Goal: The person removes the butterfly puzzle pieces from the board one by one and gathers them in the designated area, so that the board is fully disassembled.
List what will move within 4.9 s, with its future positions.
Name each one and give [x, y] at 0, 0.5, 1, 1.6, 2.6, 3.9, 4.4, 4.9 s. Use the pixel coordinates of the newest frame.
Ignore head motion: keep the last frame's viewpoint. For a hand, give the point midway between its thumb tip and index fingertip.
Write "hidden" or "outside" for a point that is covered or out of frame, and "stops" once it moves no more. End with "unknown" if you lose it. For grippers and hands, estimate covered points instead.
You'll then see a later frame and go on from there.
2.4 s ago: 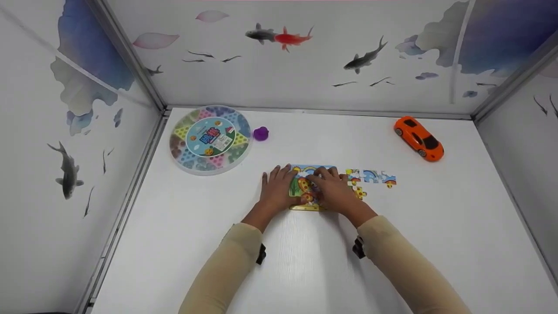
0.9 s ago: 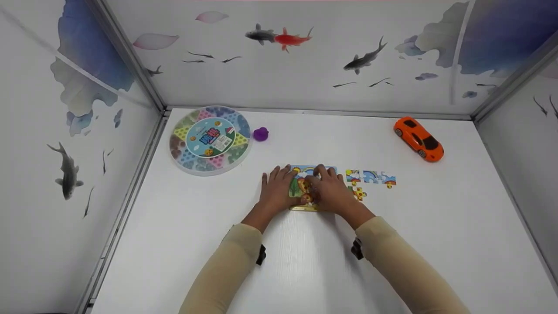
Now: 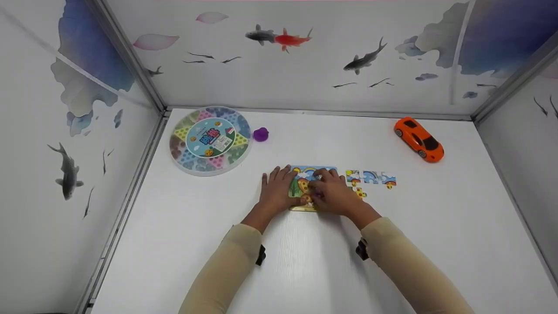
puzzle piece with butterfly face: [313, 188] [317, 189] [334, 190] [361, 193] [376, 197] stops
right hand: [313, 193] [318, 195] [332, 196] [359, 198] [373, 200] [372, 201] [359, 197] [336, 194]

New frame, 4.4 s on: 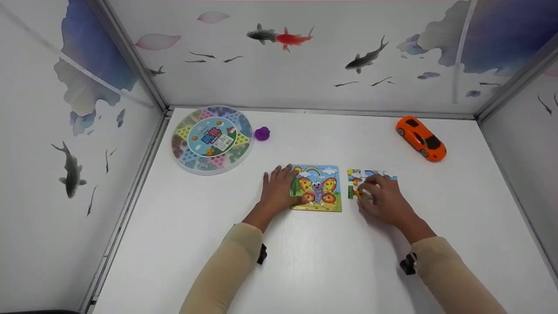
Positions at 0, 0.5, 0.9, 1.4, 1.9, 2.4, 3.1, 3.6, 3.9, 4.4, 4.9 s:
right hand: [361, 196] [338, 193] [331, 191] [326, 188] [326, 187] [326, 188] [327, 188] [327, 189] [326, 187] [328, 191] [330, 187]

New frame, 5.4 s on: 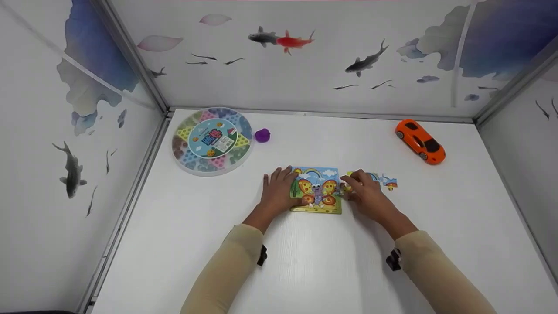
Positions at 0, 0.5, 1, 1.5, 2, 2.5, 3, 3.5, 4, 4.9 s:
puzzle piece with yellow wing: [347, 187] [361, 190] [377, 193] [392, 196] stops
right hand: [346, 188] [359, 191] [378, 195] [390, 199] [393, 201] [393, 201] [390, 200] [358, 195] [319, 196] [302, 201]

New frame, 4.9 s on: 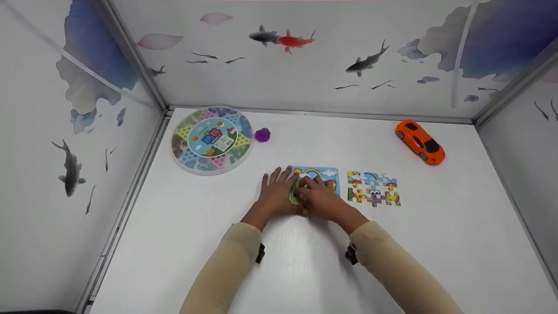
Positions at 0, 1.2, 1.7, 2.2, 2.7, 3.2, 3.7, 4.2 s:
green corner puzzle piece: [296, 200] [297, 198] [296, 198] [297, 197] [309, 198] [332, 202] [350, 208] [354, 212]
right hand: [302, 201] [299, 201] [300, 202] [300, 204] [313, 202] [334, 208] [350, 215] [355, 218]

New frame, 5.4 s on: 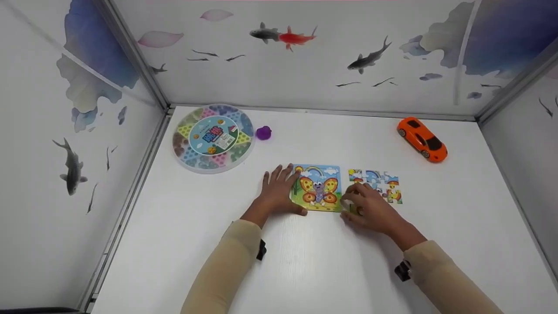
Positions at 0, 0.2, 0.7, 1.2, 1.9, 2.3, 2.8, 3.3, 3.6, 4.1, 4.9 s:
puzzle piece with butterfly lower body: [317, 201] [317, 201] [317, 201] [314, 201] [312, 199] [311, 198] [313, 198] [323, 200] [340, 202] [365, 208] [371, 211]
right hand: [343, 209] [334, 203] [317, 199] [315, 200] [315, 199] [315, 199] [316, 200] [329, 202] [344, 206] [365, 212] [377, 216]

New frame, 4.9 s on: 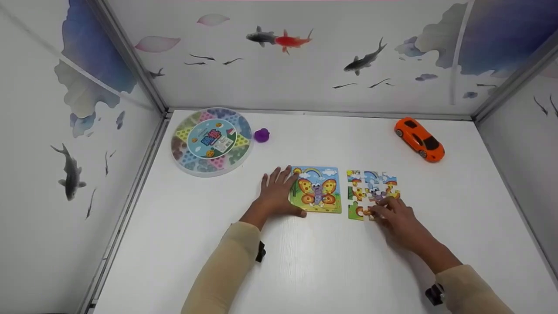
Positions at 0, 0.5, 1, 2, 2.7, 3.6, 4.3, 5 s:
corner puzzle piece with orange wing: [330, 202] [330, 202] [330, 202] [330, 202] [329, 202] [328, 200] [353, 206] [388, 212]
right hand: [376, 217] [375, 218] [371, 217] [329, 201] [327, 201] [325, 202] [351, 205] [386, 217]

